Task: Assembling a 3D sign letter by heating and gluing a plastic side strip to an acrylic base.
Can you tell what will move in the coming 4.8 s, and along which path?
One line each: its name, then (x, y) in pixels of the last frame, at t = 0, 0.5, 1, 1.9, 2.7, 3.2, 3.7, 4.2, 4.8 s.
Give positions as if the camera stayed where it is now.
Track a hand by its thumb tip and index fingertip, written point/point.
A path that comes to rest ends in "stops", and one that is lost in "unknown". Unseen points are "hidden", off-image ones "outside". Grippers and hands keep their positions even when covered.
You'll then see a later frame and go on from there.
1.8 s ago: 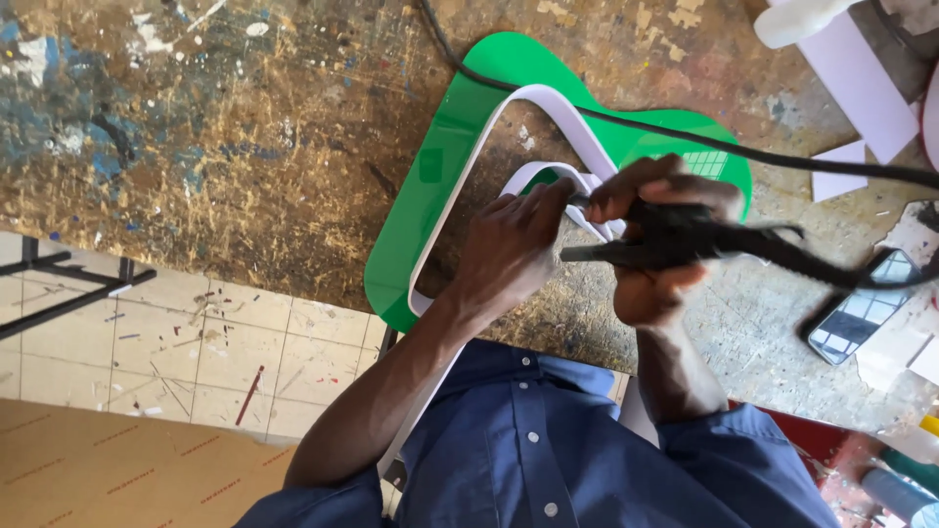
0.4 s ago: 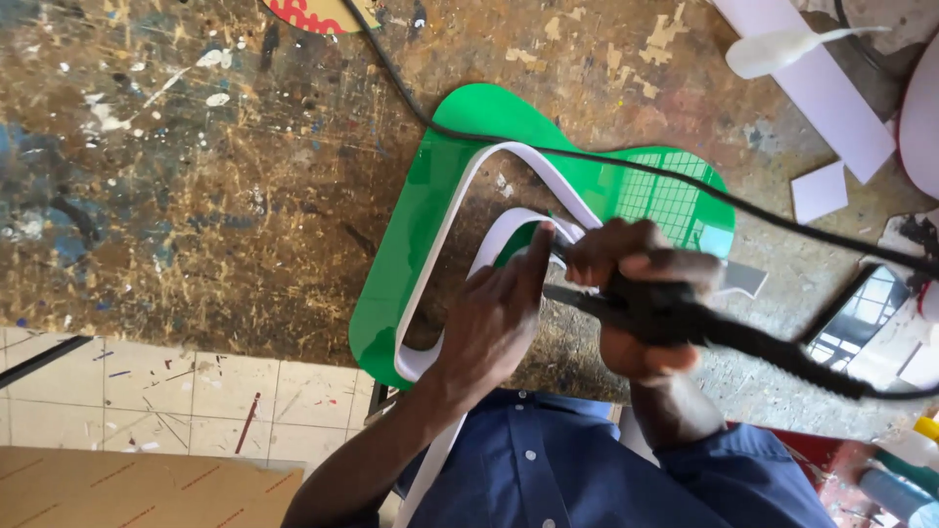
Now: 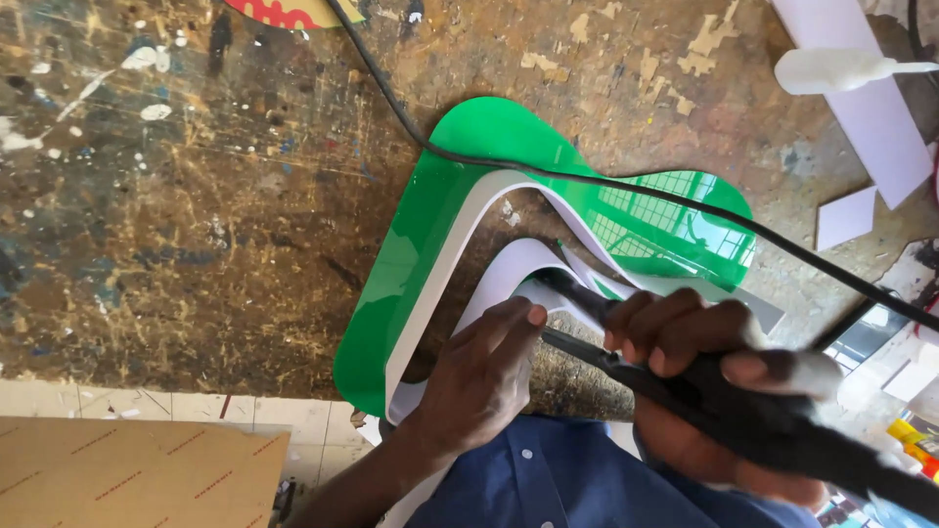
black corded flat iron: (704, 393) (656, 415) (656, 421) (638, 447) (666, 455) (668, 450) (688, 493) (697, 467) (682, 483)
long white plastic side strip: (540, 271) (534, 252) (534, 252) (534, 256) (540, 255) (539, 261) (545, 279) (543, 304) (548, 294)
left hand: (517, 332)/(536, 318) (527, 326)/(539, 300) (526, 326)/(543, 297) (524, 326)/(546, 292) (522, 328)/(547, 291) (527, 324)/(546, 288) (543, 333)/(550, 292) (544, 330)/(551, 287) (540, 327)/(553, 279)
right hand: (799, 474)/(740, 389) (733, 457)/(683, 433) (738, 467)/(678, 427) (697, 495)/(652, 448) (743, 500)/(694, 469) outside/(698, 429) outside/(688, 446) outside/(695, 421) outside/(687, 439)

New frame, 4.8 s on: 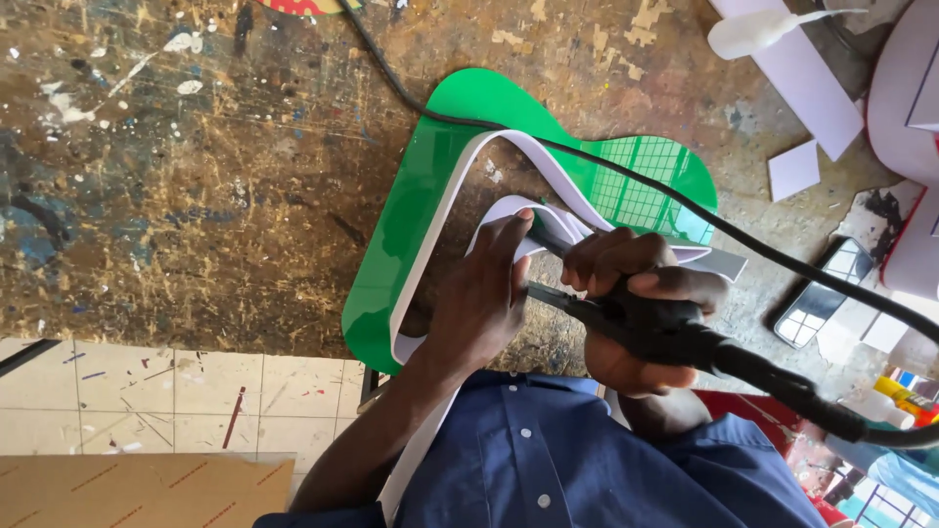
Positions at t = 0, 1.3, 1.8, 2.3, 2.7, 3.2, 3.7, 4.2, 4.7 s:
black corded flat iron: (638, 320) (629, 301) (775, 298) hidden hidden hidden hidden hidden hidden
long white plastic side strip: (528, 227) (522, 201) (536, 220) (541, 241) (558, 247) stops
left hand: (523, 258)/(532, 213) (526, 260)/(528, 219) (522, 268)/(533, 223) (516, 292)/(528, 236) (524, 266)/(543, 237) (517, 268)/(545, 249) (523, 281)/(559, 255) (531, 273)/(562, 257) (549, 268)/(559, 258)
right hand: (686, 385)/(639, 286) (677, 359)/(635, 281) (873, 362)/(800, 245) unknown

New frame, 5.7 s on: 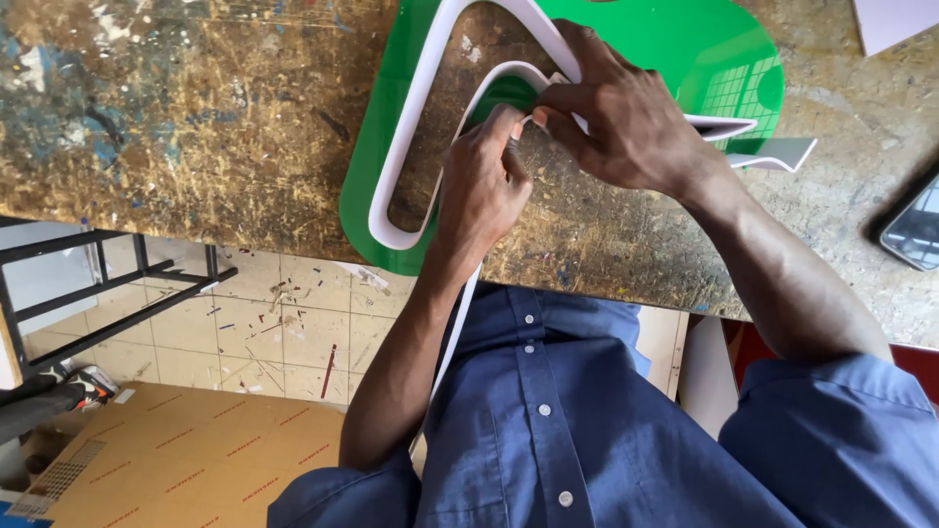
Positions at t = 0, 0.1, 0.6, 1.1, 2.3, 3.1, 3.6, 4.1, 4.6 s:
right hand: (539, 114)/(543, 114) (537, 112)/(546, 117) (545, 107)/(547, 104) (552, 106)/(551, 102) (544, 108)/(558, 123) (561, 105)/(555, 112) (546, 101)/(548, 116) (536, 116)/(539, 121) (559, 121)/(552, 135)

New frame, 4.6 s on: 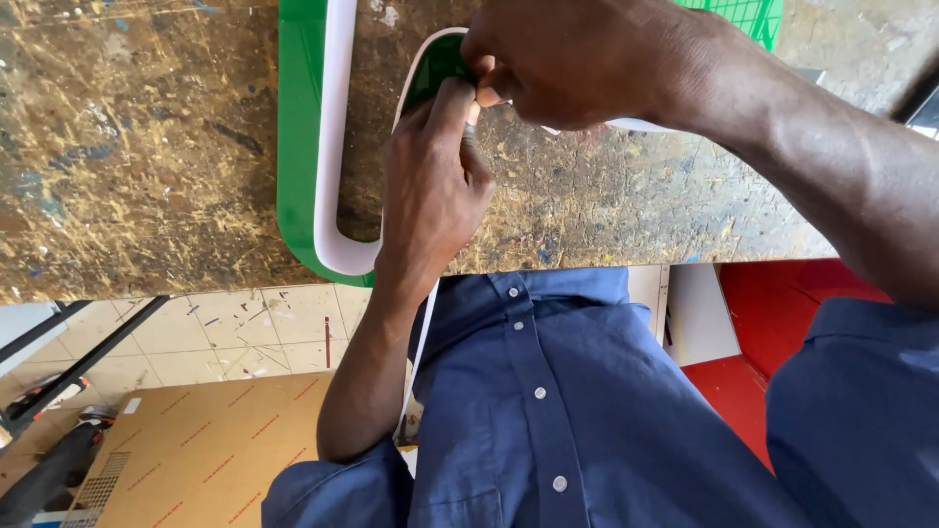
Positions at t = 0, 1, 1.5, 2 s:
right hand: (511, 85)/(506, 103) (487, 77)/(481, 81) (491, 80)/(485, 85) (495, 78)/(477, 76)

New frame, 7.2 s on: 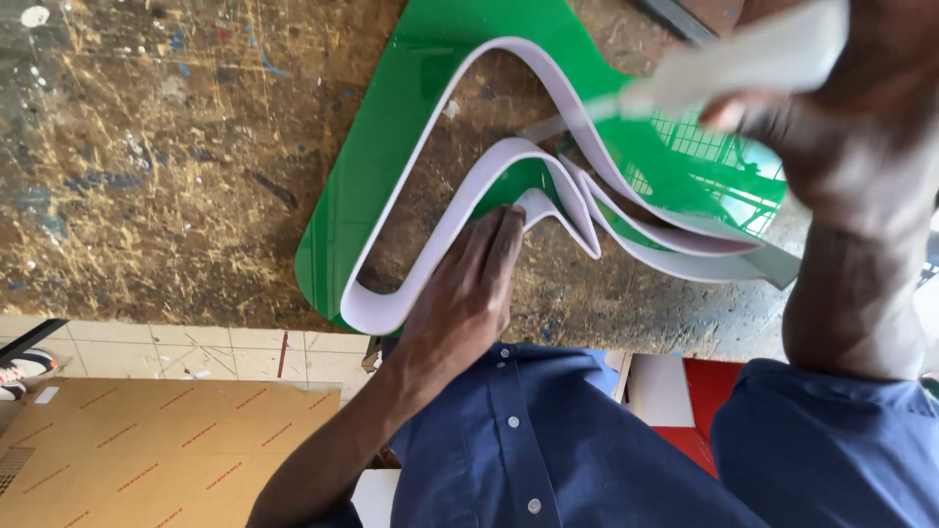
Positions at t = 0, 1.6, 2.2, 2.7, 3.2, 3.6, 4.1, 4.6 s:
white glue bottle with thin nozzle: hidden (554, 163) (685, 67) hidden hidden hidden hidden hidden
green acrylic letter base: (602, 103) (602, 103) (602, 103) (602, 103) (602, 103) (681, 98) (729, 171) (734, 178)
long white plastic side strip: (536, 205) (518, 196) (545, 198) (547, 200) (549, 204) (551, 230) (531, 211) (536, 212)

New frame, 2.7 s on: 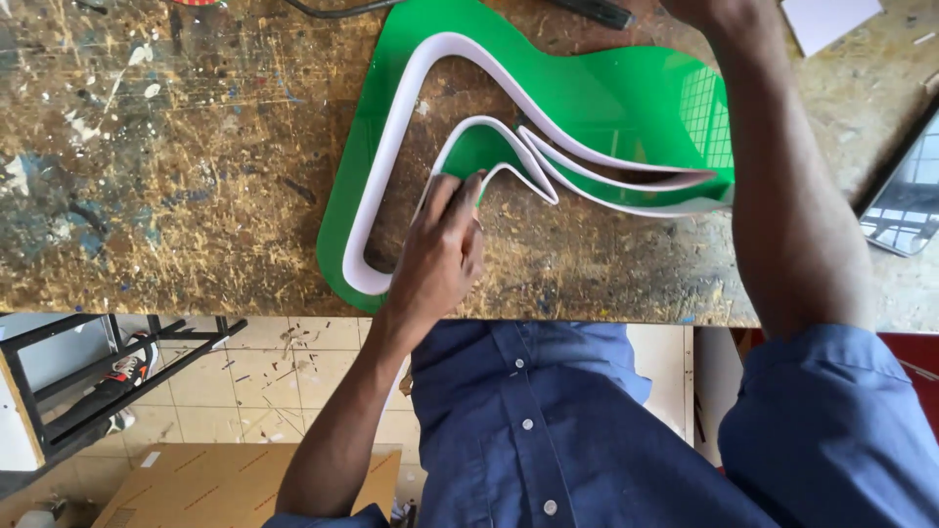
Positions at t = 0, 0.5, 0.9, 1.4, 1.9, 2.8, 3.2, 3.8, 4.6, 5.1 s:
green acrylic letter base: (558, 88) (558, 88) (627, 85) (696, 142) (699, 146) (700, 142) (696, 138) (679, 131) (623, 108) (667, 107)
long white plastic side strip: (499, 167) (499, 168) (495, 182) (490, 180) (492, 179) (493, 180) (491, 181) (483, 183) (529, 184) (567, 152)
left hand: (466, 222)/(482, 177) (465, 221)/(482, 181) (475, 222)/(487, 179) (473, 224)/(482, 174) (465, 222)/(482, 178) (469, 220)/(477, 176) (472, 221)/(479, 180) (457, 225)/(468, 192) (495, 214)/(515, 204) (515, 164)/(508, 189)

